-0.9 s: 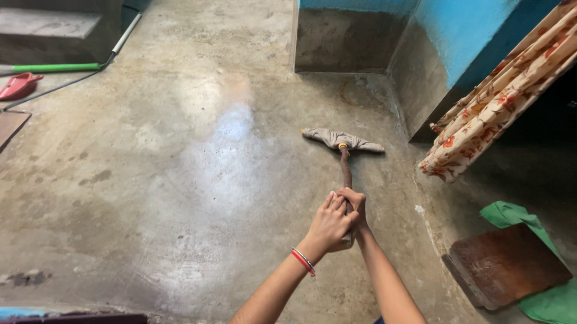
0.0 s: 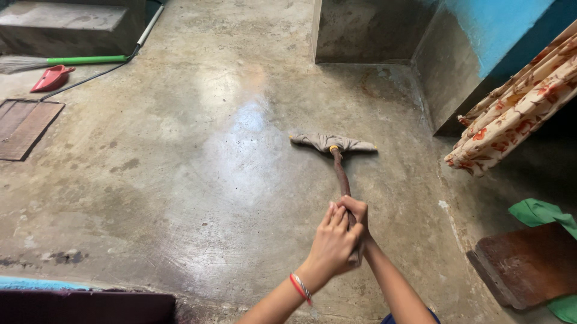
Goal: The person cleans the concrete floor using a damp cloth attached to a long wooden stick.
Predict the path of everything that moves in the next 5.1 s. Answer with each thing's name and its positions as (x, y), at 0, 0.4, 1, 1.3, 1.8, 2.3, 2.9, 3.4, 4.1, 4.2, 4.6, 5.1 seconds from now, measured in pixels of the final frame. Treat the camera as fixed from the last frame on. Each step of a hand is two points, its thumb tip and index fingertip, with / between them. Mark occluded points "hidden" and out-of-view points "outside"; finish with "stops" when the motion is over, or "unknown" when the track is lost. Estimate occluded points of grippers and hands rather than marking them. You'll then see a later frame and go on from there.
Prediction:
wooden-handled mop with grey cloth: (334, 149) (329, 130) (319, 161) (319, 166) (303, 221) (303, 216) stops
left hand: (357, 246)/(354, 229) (340, 206)/(343, 185) (337, 274)/(332, 259) (334, 271)/(330, 268) (321, 266)/(317, 266) (309, 181)/(309, 193) (290, 47)/(294, 82) (286, 54)/(291, 87) (285, 47)/(289, 82) stops
right hand: (332, 204)/(336, 211) (325, 176)/(328, 175) (310, 239)/(320, 241) (313, 248)/(322, 255) (316, 238)/(319, 252) (313, 165)/(312, 185) (334, 58)/(333, 88) (332, 46)/(333, 78) (323, 36)/(324, 68) stops

